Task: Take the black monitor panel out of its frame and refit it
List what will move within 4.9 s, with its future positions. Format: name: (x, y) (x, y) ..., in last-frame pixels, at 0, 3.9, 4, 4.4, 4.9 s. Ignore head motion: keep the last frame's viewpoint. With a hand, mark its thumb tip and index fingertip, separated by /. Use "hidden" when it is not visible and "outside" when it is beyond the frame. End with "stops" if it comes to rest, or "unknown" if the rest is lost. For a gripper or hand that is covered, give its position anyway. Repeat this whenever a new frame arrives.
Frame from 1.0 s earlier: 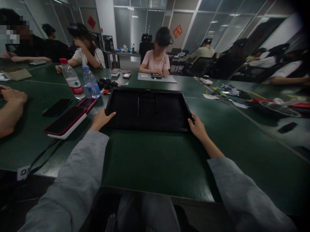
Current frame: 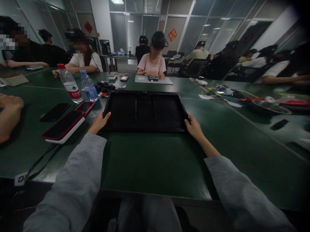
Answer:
black monitor bezel frame: (145, 110) (165, 100) (156, 102) (148, 108) (144, 112)
black monitor panel: (145, 111) (238, 117) stops
left hand: (111, 112)/(108, 113) (101, 106)/(99, 105) (100, 104)/(103, 105) (109, 109)/(108, 112) (105, 114)/(105, 115)
right hand: (184, 119)/(185, 113) (211, 114)/(231, 100) (209, 113)/(226, 100) (188, 118)/(192, 111) (181, 123)/(181, 115)

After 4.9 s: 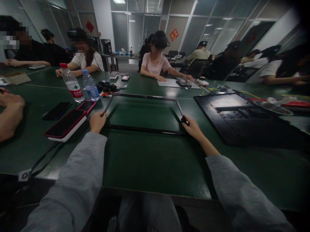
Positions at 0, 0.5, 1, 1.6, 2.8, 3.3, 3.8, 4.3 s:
black monitor bezel frame: (145, 112) (146, 115) (146, 115) (145, 115) (146, 115) (145, 116) (149, 98) (148, 108)
left hand: (107, 114)/(106, 114) (109, 116)/(108, 118) (109, 117)/(107, 116) (108, 117)/(106, 115) (108, 116)/(106, 116) (108, 117)/(107, 117) (102, 109)/(99, 103) (108, 113)/(107, 110)
right hand: (182, 123)/(181, 115) (183, 123)/(184, 115) (184, 123)/(184, 115) (184, 124)/(184, 115) (184, 122)/(184, 116) (183, 124)/(181, 120) (190, 116)/(189, 116) (189, 118)/(186, 119)

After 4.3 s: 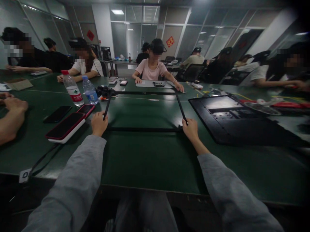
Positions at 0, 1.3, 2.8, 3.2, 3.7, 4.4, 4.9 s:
black monitor bezel frame: (144, 110) (143, 117) (144, 111) (147, 100) (141, 89) (138, 89) (145, 105)
black monitor panel: (229, 117) (229, 117) (229, 117) (229, 117) (197, 115) (151, 111) (140, 113)
left hand: (106, 116)/(105, 113) (124, 129)/(121, 120) (123, 123)/(119, 123) (121, 119)/(117, 118) (117, 114)/(114, 115) (115, 114)/(110, 114) (118, 121)/(114, 118)
right hand: (183, 120)/(181, 121) (180, 126)/(180, 119) (205, 121)/(212, 115) unknown

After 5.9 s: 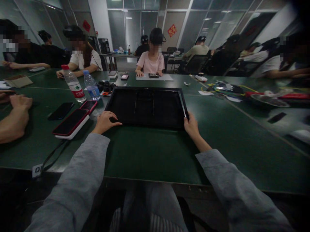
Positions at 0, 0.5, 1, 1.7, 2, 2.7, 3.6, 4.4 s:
left hand: (121, 123)/(116, 121) (112, 113)/(106, 108) (111, 113)/(109, 114) (127, 110)/(123, 101) (128, 112)/(123, 104) (131, 115)/(123, 105) (136, 114)/(131, 106) (113, 110)/(109, 106)
right hand: (185, 117)/(185, 111) (183, 117)/(184, 112) (184, 113)/(185, 109) (163, 113)/(168, 102) (161, 114)/(163, 107) (159, 114)/(161, 108) (154, 114)/(162, 106) unknown

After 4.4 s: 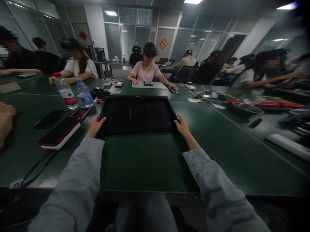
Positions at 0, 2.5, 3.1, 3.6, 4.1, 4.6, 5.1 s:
black monitor bezel frame: (138, 114) (217, 114) (201, 98) (156, 102) (136, 111) (137, 116) (138, 117)
black monitor panel: (138, 115) (217, 115) stops

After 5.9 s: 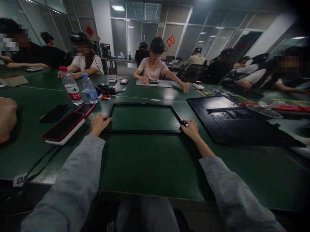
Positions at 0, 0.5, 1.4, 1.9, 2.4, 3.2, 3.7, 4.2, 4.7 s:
black monitor bezel frame: (144, 117) (145, 115) (146, 107) (146, 95) (149, 89) (153, 107) (151, 110) stops
black monitor panel: (229, 117) (229, 117) hidden hidden hidden (150, 113) stops
left hand: (110, 118)/(107, 117) (116, 117)/(111, 111) (122, 121)/(118, 120) (121, 116)/(116, 116) (120, 114)/(115, 113) (123, 122)/(119, 118) (123, 126)/(118, 123) (122, 127)/(117, 124) (122, 122)/(117, 125)

